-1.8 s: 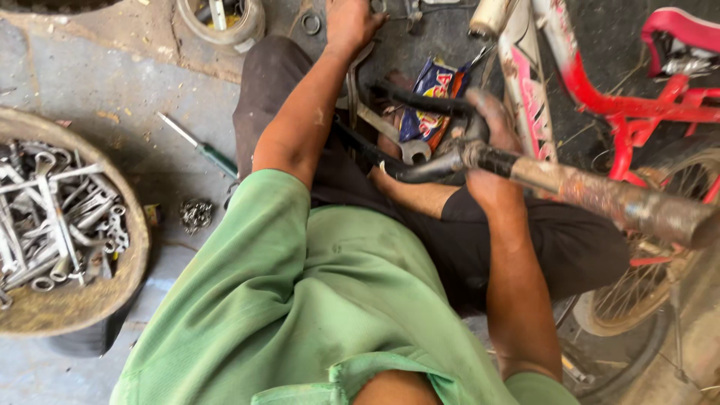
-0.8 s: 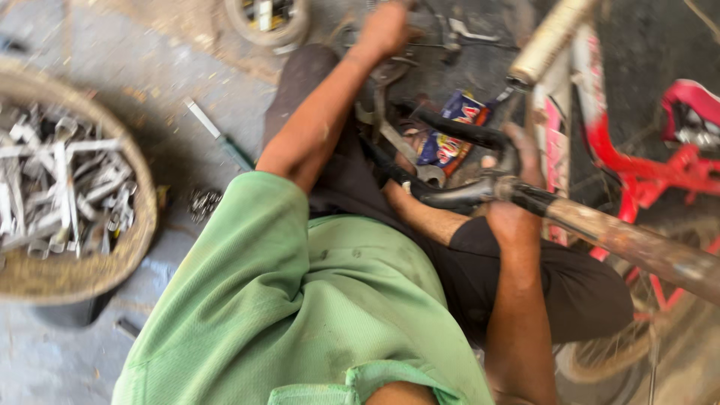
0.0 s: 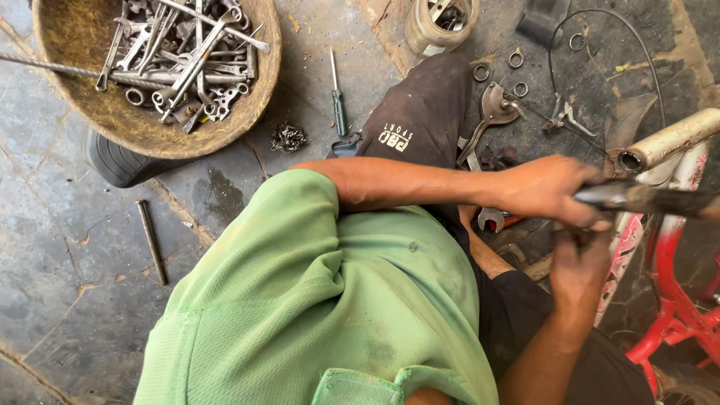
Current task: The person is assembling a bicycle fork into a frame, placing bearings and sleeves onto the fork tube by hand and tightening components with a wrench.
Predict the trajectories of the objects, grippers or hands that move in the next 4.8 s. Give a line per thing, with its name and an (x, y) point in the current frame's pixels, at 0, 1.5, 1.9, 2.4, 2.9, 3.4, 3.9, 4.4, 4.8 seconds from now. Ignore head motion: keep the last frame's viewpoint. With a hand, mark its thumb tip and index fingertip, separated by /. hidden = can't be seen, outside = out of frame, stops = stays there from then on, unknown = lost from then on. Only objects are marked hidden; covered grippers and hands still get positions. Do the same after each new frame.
black bicycle fork with rusty steerer tube: (613, 197) (593, 233) (589, 232) (585, 232) (588, 233) (680, 112) (532, 31) (511, 53) (582, 130)
left hand: (597, 230)/(587, 202) (604, 276)/(623, 260) (597, 287)/(633, 261) (599, 294)/(634, 265) (608, 292)/(639, 257) (640, 144)/(649, 148) outside outside/(556, 12) (569, 126)/(585, 143)
right hand: (554, 225)/(576, 205) (481, 218)/(491, 213) (484, 214)/(495, 207) (482, 213)/(495, 205) (486, 214)/(499, 205) (488, 235)/(504, 233) (498, 234)/(511, 239) (495, 232)/(509, 233) (475, 232)/(488, 233)

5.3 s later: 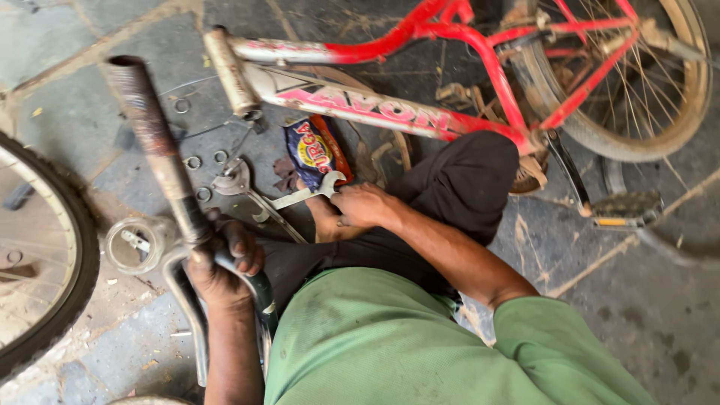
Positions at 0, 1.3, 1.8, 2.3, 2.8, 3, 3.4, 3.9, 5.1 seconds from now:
black bicycle fork with rusty steerer tube: (202, 239) (236, 241) (247, 248) (254, 280) (193, 359) (190, 369) (193, 367) (212, 356) (215, 349)
left hand: (194, 257)/(216, 215) (214, 252)/(264, 225) (227, 263)/(276, 241) (234, 296)/(292, 267) (217, 350)/(254, 304) (210, 359)/(251, 310) (212, 356)/(254, 311) (226, 339)/(262, 307) (233, 328)/(275, 285)
right hand: (340, 223)/(341, 205) (346, 225)/(341, 202) (292, 157)/(278, 135) (246, 225)/(209, 187) outside/(153, 402) outside/(156, 403) outside/(156, 402) outside outside/(164, 367)

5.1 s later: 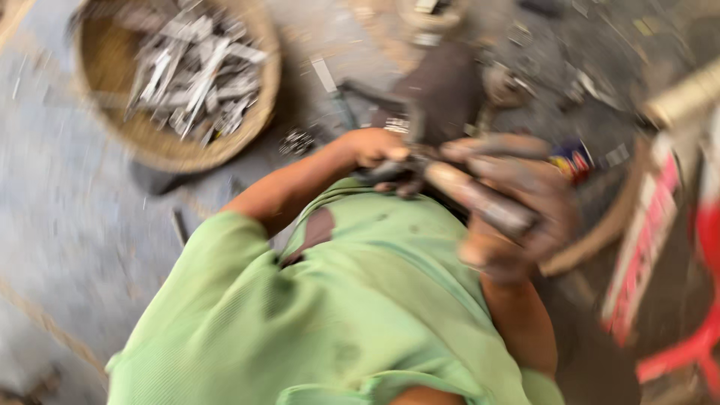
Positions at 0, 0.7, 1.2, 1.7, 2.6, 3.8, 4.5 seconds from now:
black bicycle fork with rusty steerer tube: (416, 161) (418, 161) (422, 152) (419, 132) (505, 145) (570, 88) (542, 65)
black bicycle saddle: (160, 179) (160, 179) (160, 179) (160, 179) (133, 199) outside outside
left hand: (401, 152)/(433, 184) (415, 159)/(418, 160) (413, 149)/(414, 152) (212, 88)/(217, 103) (96, 187)/(48, 190) outside outside
right hand: (476, 223)/(485, 163) (536, 244)/(506, 184) (570, 201)/(531, 168) (590, 210)/(532, 152) (515, 243)/(528, 166) (596, 157)/(567, 127) (640, 129)/(611, 101)

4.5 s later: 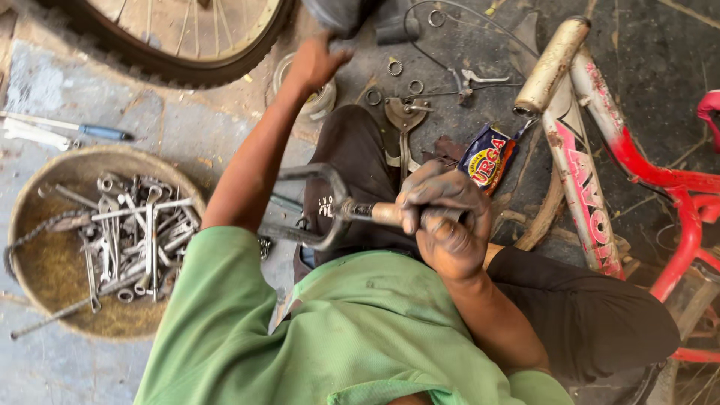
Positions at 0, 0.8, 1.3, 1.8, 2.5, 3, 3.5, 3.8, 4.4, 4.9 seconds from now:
black bicycle fork with rusty steerer tube: (349, 209) (361, 228) (349, 200) (365, 116) (367, 67) (371, 82) (470, 94) (388, 66) (447, 77) (500, 163)
black bicycle saddle: (340, 13) hidden hidden (296, 69) stops
left hand: (346, 50)/(330, 34) (293, 142)/(283, 122) (316, 180)/(308, 161) (332, 149)/(307, 147) (354, 92)/(348, 103) (383, 125)/(383, 131) (431, 72)/(426, 67) (409, 120)/(406, 125) outside (508, 250)/(521, 174)
right hand: (442, 226)/(417, 199) (520, 215)/(435, 141) (538, 175)/(456, 114) (336, 215)/(330, 209) (410, 137)/(412, 130) (432, 143)/(436, 135) (474, 110)/(485, 86) (457, 155)/(462, 142) (518, 173)/(540, 148) (484, 160)/(499, 141)

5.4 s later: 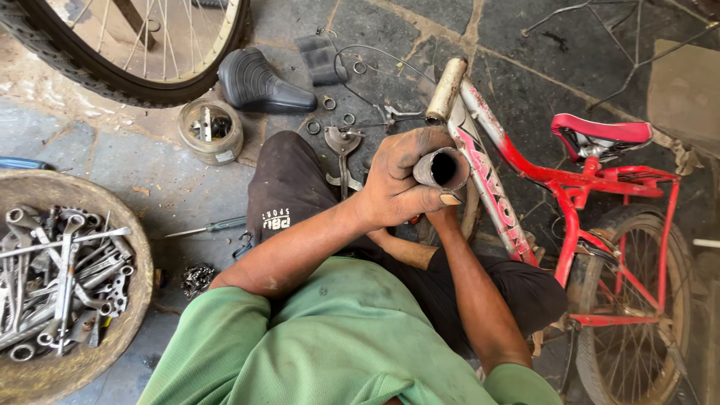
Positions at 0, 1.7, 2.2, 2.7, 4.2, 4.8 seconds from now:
black bicycle fork with rusty steerer tube: (428, 174) (343, 59) (371, 51) (410, 113) (417, 183) (395, 99)
left hand: (452, 206)/(453, 152) (361, 162)/(359, 161) (369, 141)/(368, 142) (422, 79)/(409, 44) (431, 190)/(445, 156) (392, 133)/(363, 78)
right hand: (414, 184)/(422, 174) (419, 155)/(411, 150) (421, 171)/(429, 160) (408, 174)/(416, 172) (395, 184)/(403, 171) (407, 171)/(412, 163)

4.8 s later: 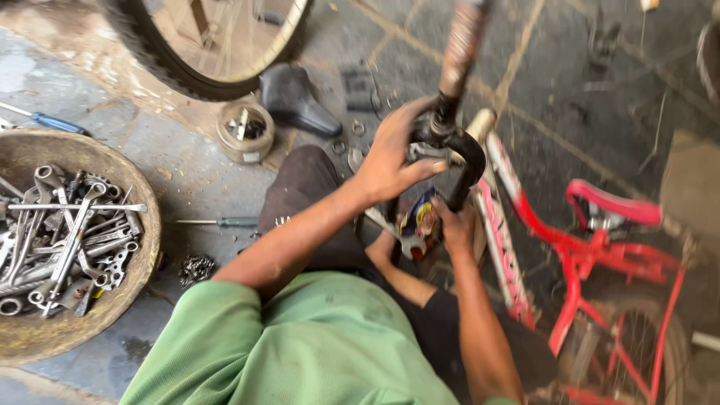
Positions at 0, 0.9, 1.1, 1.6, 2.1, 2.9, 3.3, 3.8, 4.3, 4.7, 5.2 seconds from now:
black bicycle fork with rusty steerer tube: (441, 129) (386, 71) (417, 70) (405, 77) (381, 135) (370, 173) (360, 178) (349, 198) (395, 161) (401, 163) (403, 165)
thick metal headset bearing ring: (339, 146) (339, 146) (339, 146) (339, 146) (339, 146) (339, 146) (349, 141) (363, 135) (554, 120) (524, 159) (483, 159)
left hand: (437, 166)/(420, 107) (393, 153)/(381, 138) (398, 140)/(377, 128) (396, 150)/(394, 148) (365, 126)/(345, 118) (379, 182)/(368, 155) (376, 172)/(368, 151) (367, 172)/(364, 156) (405, 184)/(390, 154) (408, 185)/(395, 156) (412, 190)/(403, 150)
right hand: (434, 199)/(440, 191) (441, 165)/(450, 164) (453, 151)/(453, 155) (449, 180)/(458, 166) (403, 172)/(418, 168) (356, 144)/(363, 124) (343, 163)/(349, 143) (359, 141)/(366, 129) (580, 145)/(590, 121) (532, 189)/(603, 134) (480, 187)/(576, 131)

